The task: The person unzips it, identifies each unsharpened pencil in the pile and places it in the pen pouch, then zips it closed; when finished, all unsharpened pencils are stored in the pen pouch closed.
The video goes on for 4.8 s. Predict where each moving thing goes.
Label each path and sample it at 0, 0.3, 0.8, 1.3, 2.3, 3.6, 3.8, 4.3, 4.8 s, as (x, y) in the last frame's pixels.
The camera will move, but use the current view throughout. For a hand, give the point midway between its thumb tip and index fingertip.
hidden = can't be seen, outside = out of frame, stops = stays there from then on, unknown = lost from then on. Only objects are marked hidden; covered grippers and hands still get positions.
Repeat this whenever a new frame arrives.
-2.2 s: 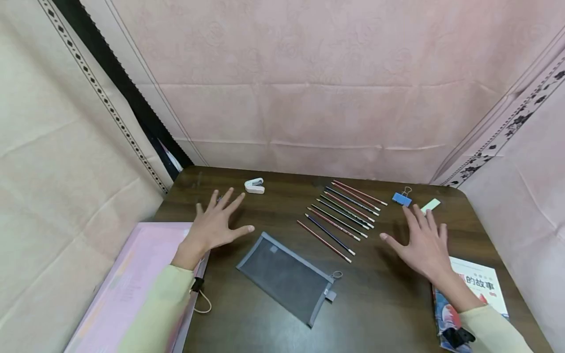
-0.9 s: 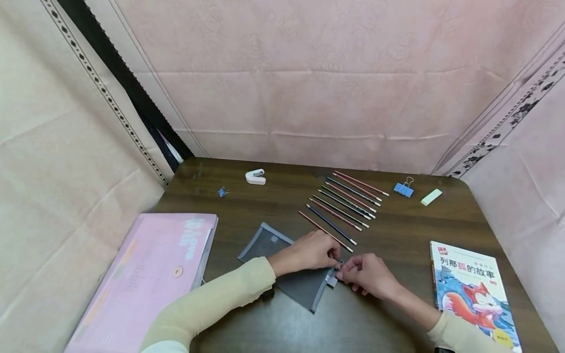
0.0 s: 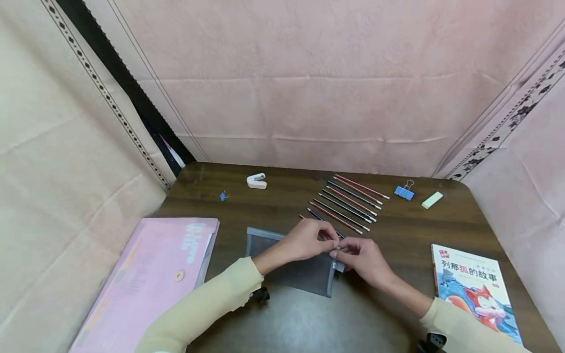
gray mesh zipper pen pouch: (291, 265) (292, 250) (295, 240) (296, 236) (288, 240) (288, 256) (288, 258) stops
left hand: (336, 243) (327, 232) (301, 222) (254, 202) (272, 235) (285, 238) stops
right hand: (330, 253) (329, 245) (329, 240) (335, 242) (318, 253) (357, 188) (362, 179) (364, 179) (359, 185)

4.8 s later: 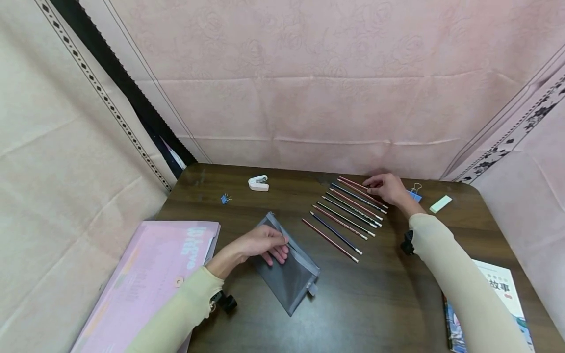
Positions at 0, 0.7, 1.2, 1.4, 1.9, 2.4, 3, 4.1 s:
red unsharpened pencil: (365, 188) (372, 186) (344, 189) (333, 197) (312, 218) (302, 236) hidden hidden
right hand: (365, 188) (370, 187) (345, 193) (329, 197) (307, 217) (299, 234) (299, 233) (353, 185)

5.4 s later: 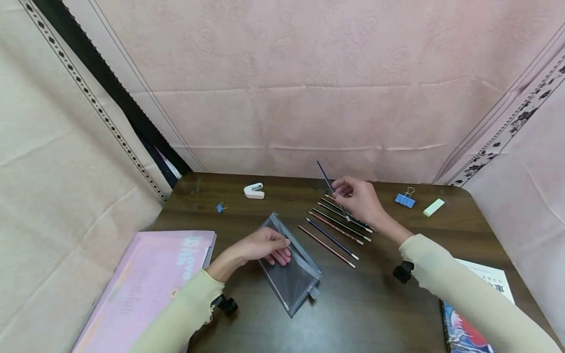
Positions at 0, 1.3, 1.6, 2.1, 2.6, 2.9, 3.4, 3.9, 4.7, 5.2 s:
blue unsharpened pencil: (334, 191) (294, 245) hidden hidden hidden hidden hidden hidden hidden hidden
black striped unsharpened pencil: (347, 216) (347, 216) (347, 216) (347, 216) (347, 216) (347, 216) (347, 213) (347, 211) (314, 211) (299, 237)
right hand: (332, 193) (294, 246) (299, 230) (328, 204) (341, 206) (341, 209) (342, 209) (340, 207) (310, 204) (296, 231)

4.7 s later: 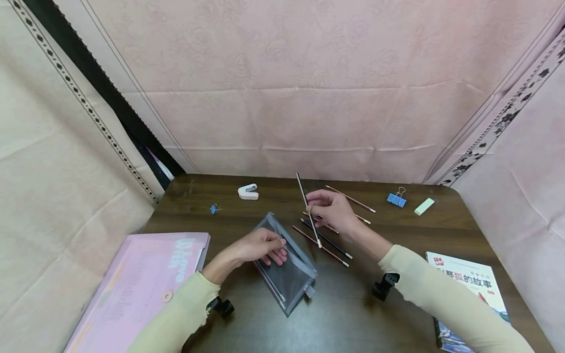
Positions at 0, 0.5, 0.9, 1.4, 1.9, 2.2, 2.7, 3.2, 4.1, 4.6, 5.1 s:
black striped unsharpened pencil: (309, 210) (293, 235) (288, 244) hidden hidden hidden hidden hidden hidden hidden hidden
dark striped unsharpened pencil: (336, 224) (336, 224) (336, 224) (336, 224) (336, 224) (336, 224) (333, 223) (327, 213) (290, 225) (288, 246) hidden
right hand: (305, 204) (291, 231) (288, 243) (297, 227) (325, 210) (328, 216) (328, 219) (323, 210) (289, 222) (286, 240) (298, 224)

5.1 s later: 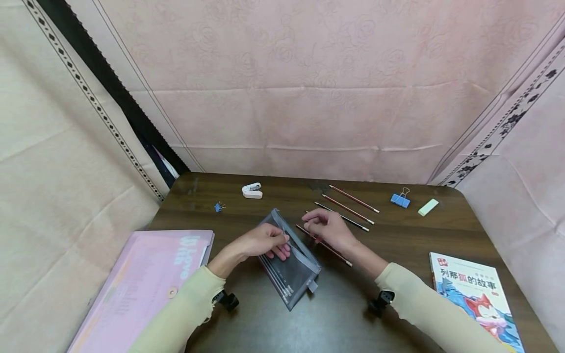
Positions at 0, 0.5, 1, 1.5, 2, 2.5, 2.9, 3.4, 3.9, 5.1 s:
red unsharpened pencil: (324, 245) (324, 245) (324, 245) (322, 244) (313, 220) (303, 225) (300, 239) (294, 243) hidden hidden
right hand: (302, 223) (317, 225) (314, 238) (312, 237) (308, 215) (301, 219) (296, 231) (291, 238) (300, 230) (285, 207)

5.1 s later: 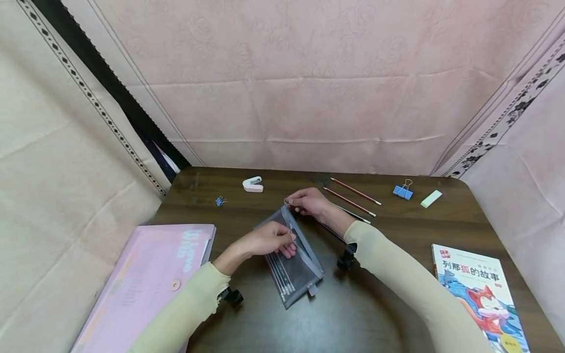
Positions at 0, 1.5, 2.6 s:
gray mesh zipper pen pouch: (290, 258) (287, 258) (273, 231)
left hand: (293, 243) (279, 209) (257, 186)
right hand: (285, 201) (287, 199) (307, 229)

